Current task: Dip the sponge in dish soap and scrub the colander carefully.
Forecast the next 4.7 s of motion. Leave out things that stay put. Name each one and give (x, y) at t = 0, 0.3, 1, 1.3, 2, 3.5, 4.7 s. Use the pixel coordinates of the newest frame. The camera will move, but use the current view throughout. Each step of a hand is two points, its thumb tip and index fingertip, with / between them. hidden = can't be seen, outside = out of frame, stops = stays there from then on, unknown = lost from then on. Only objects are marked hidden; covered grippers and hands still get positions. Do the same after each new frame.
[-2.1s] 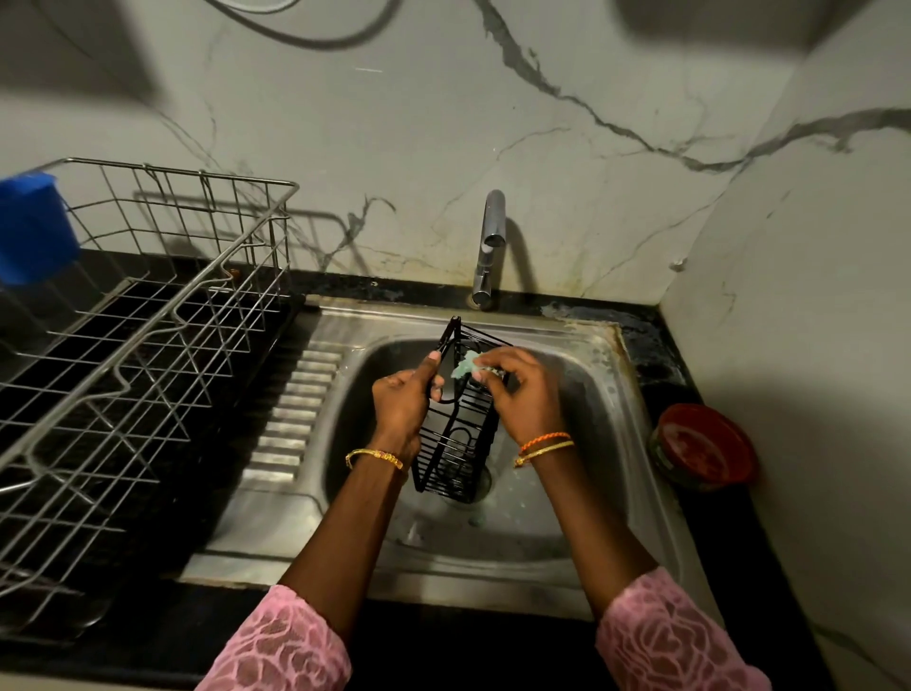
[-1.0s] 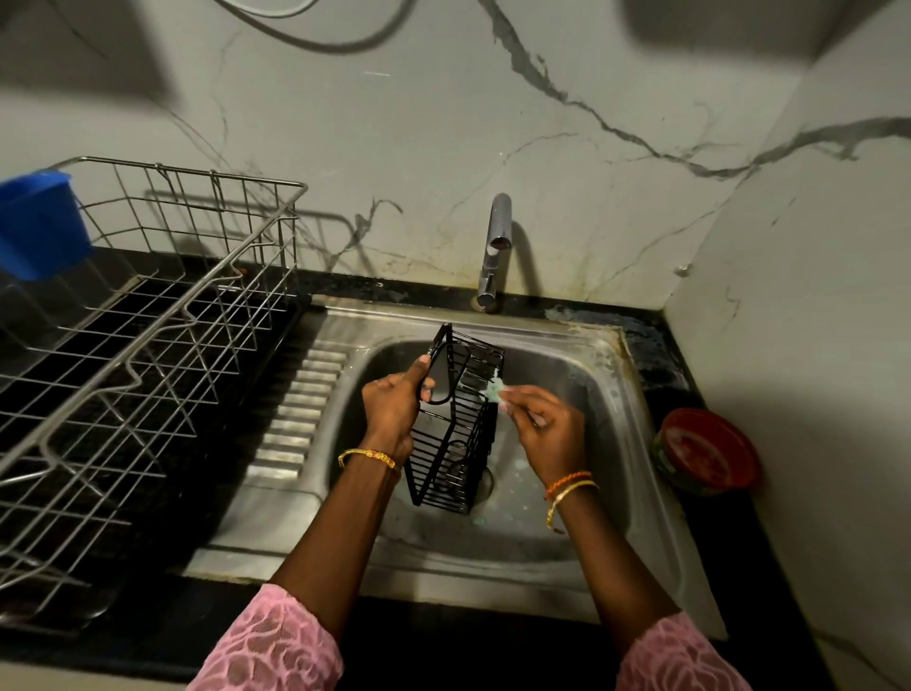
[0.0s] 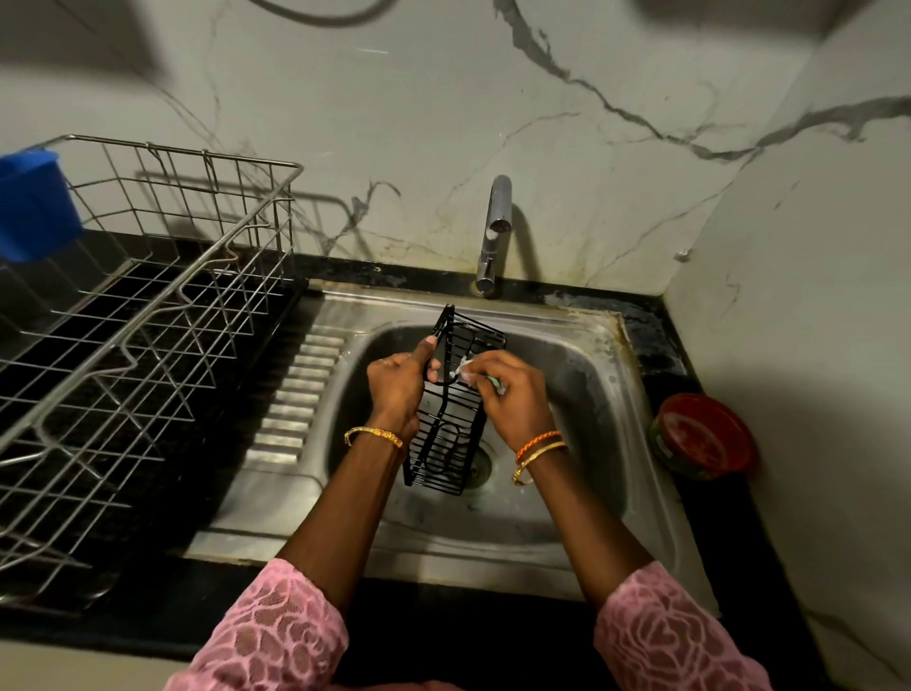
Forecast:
black wire basket: (451, 402) (447, 400) (448, 400) (448, 400) (449, 420) (487, 407) (465, 435)
small green sponge: (464, 369) (488, 382) (457, 379) (489, 393) (487, 401) (519, 355) (437, 367)
left hand: (434, 341)/(436, 363) (429, 341)/(429, 363) (434, 339)/(438, 359) (441, 340)/(444, 357) (450, 361)/(467, 357) (447, 335)/(460, 386) (419, 376)/(432, 412)
right hand: (474, 374)/(466, 371) (501, 386)/(496, 378) (471, 383)/(457, 380) (502, 397)/(493, 393) (496, 406)/(483, 401) (487, 364)/(501, 360) (461, 383)/(440, 374)

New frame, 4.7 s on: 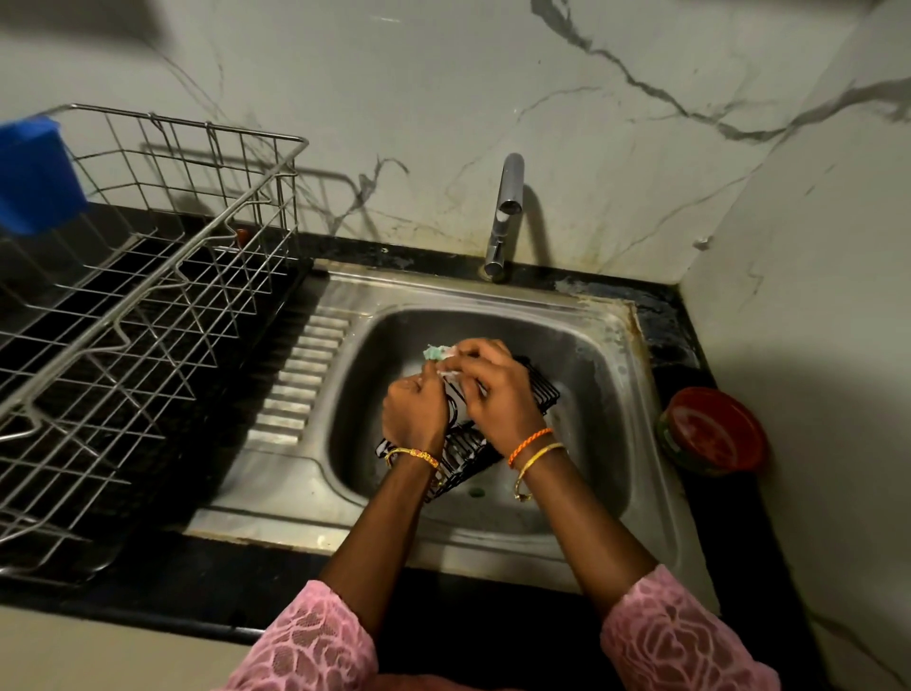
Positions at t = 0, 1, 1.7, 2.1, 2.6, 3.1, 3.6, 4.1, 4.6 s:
black wire basket: (467, 423) (466, 412) (472, 411) (472, 401) (467, 403) (464, 396) (465, 399) (469, 400) (472, 400)
small green sponge: (440, 353) (476, 361) (467, 362) (489, 392) (497, 381) (488, 400) (490, 410) (484, 368) (477, 359)
left hand: (422, 362)/(434, 399) (412, 365)/(419, 408) (414, 363)/(423, 403) (403, 361)/(420, 395) (403, 355)/(426, 387) (405, 351)/(425, 389) (409, 356)/(420, 395) (406, 362)/(413, 400) (411, 362)/(411, 396)
right hand: (464, 371)/(443, 360) (466, 364)/(464, 354) (465, 364)/(460, 356) (487, 395)/(482, 379) (496, 382)/(494, 363) (485, 396)/(479, 385) (495, 412)/(493, 395) (476, 376)/(478, 370) (471, 362)/(466, 353)

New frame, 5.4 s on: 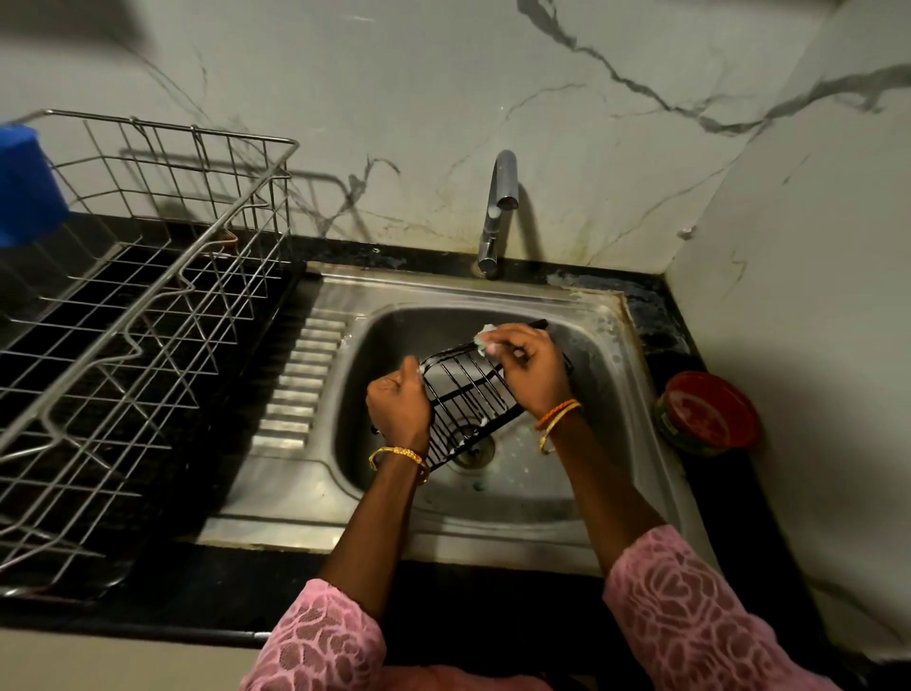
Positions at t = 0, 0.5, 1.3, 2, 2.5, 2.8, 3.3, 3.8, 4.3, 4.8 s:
black wire basket: (471, 395) (473, 395) (470, 399) (472, 398) (468, 386) (471, 390) (466, 388) (496, 395) stops
small green sponge: (487, 339) (500, 333) (478, 352) (479, 355) (513, 378) (492, 344) (493, 357) (526, 358) (524, 423) (486, 366)
left hand: (410, 361)/(414, 394) (410, 365)/(412, 396) (401, 370)/(404, 400) (409, 367)/(410, 401) (394, 361)/(397, 394) (403, 364)/(406, 394) (401, 366)/(403, 401) (463, 337)/(454, 359) (460, 338)/(455, 376) (441, 326)/(461, 373)
right hand: (495, 346)/(481, 336) (511, 342)/(500, 334) (481, 360)/(474, 352) (478, 356)/(471, 351) (518, 386)/(507, 377) (494, 351)/(487, 346) (492, 366)/(490, 360) (516, 362)/(515, 355) (533, 425)/(523, 413) (501, 380)/(484, 371)

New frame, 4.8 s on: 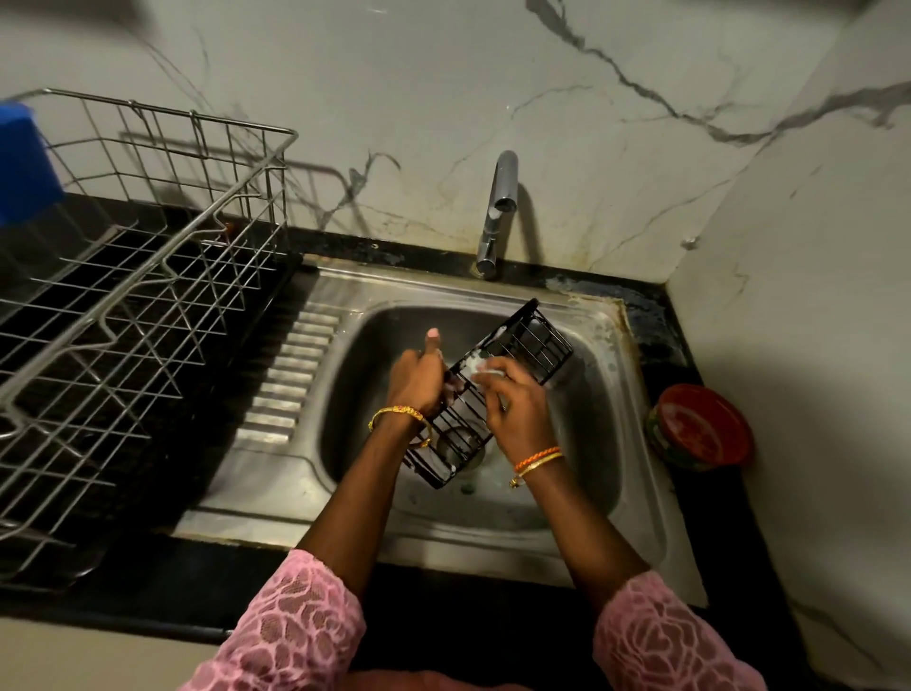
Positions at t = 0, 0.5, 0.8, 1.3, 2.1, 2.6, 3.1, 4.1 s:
black wire basket: (481, 395) (482, 393) (476, 380) (482, 397) (497, 405) (486, 400) (479, 391) (472, 396)
small green sponge: (477, 369) (478, 367) (539, 407) (495, 372) (509, 372) (524, 365) (518, 364) (495, 349)
left hand: (433, 327)/(451, 375) (460, 351)/(458, 389) (447, 347)/(443, 384) (462, 355)/(455, 397) (476, 361)/(473, 404) (462, 357)/(459, 399) (458, 352)/(454, 394) (453, 353)/(444, 393)
right hand: (492, 384)/(475, 374) (497, 390)/(480, 379) (538, 425)/(528, 412) (512, 396)/(494, 377) (524, 388)/(506, 372) (538, 381)/(526, 363) (524, 382)/(512, 365) (502, 365)/(498, 356)

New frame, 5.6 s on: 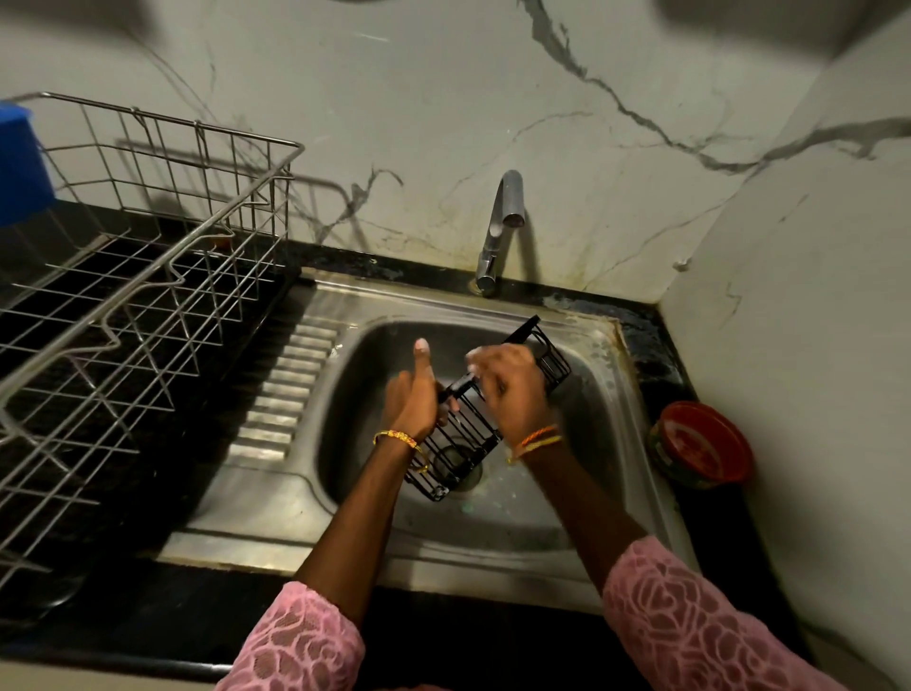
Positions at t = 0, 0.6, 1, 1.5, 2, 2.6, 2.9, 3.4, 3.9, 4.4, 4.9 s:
black wire basket: (481, 409) (474, 411) (472, 409) (475, 404) (474, 402) (462, 377) (464, 380) (464, 391) (474, 387) (489, 394) (498, 399)
small green sponge: (475, 360) (480, 349) (525, 313) (528, 311) (509, 356) (513, 358) (499, 318) (499, 321) (522, 334) (509, 293) (540, 329)
left hand: (420, 338)/(447, 402) (437, 378)/(444, 411) (454, 372)/(442, 414) (451, 373)/(442, 413) (449, 368)/(442, 413) (428, 350)/(428, 392) (437, 353)/(437, 397) (438, 361)/(430, 406) (447, 344)/(451, 386) (478, 315)/(476, 362) (499, 322)/(488, 372)
right hand: (486, 369)/(472, 358) (507, 372)/(481, 350) (543, 336)/(525, 316) (536, 317)/(528, 306) (516, 368)/(508, 361) (524, 370)/(518, 363) (508, 316)/(505, 307) (502, 325)/(495, 315) (525, 343)/(522, 334) (520, 299)/(514, 287) (546, 342)/(536, 326)

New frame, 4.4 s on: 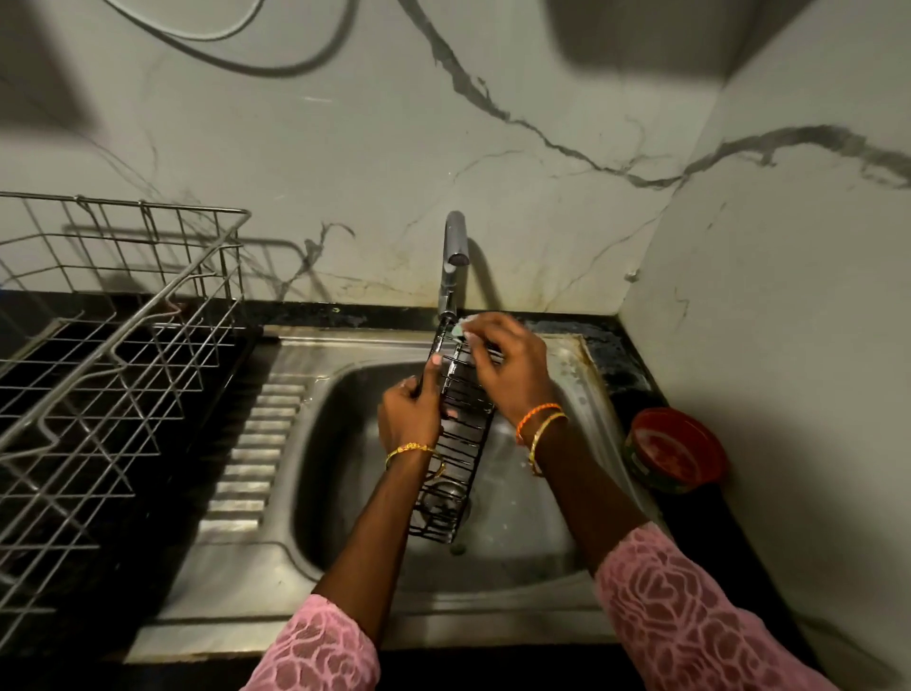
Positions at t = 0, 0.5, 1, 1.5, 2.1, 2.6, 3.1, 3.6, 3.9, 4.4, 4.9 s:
black wire basket: (457, 430) (466, 434) (476, 438) (474, 435) (457, 433) (459, 430) (460, 439) (463, 441) (460, 442) stops
small green sponge: (461, 329) (498, 359) (515, 368) (509, 376) (480, 379) (489, 392) (465, 361) (487, 357) (465, 366) (482, 352) (489, 361)
left hand: (435, 354)/(441, 400) (457, 358)/(453, 408) (463, 364)/(458, 412) (458, 335)/(448, 391) (412, 354)/(430, 407) (406, 356)/(426, 406) (428, 377)/(443, 418) (426, 385)/(433, 421) (420, 387)/(425, 420) (407, 394)/(413, 423) (403, 397)/(403, 426)
right hand: (473, 334)/(466, 322) (505, 371)/(494, 357) (524, 376)/(510, 366) (521, 386)/(507, 374) (495, 391)/(482, 379) (494, 396)/(488, 383) (494, 364)/(466, 353) (514, 362)/(486, 351) (500, 370)/(468, 359) (492, 355)/(483, 343) (506, 361)/(491, 354)

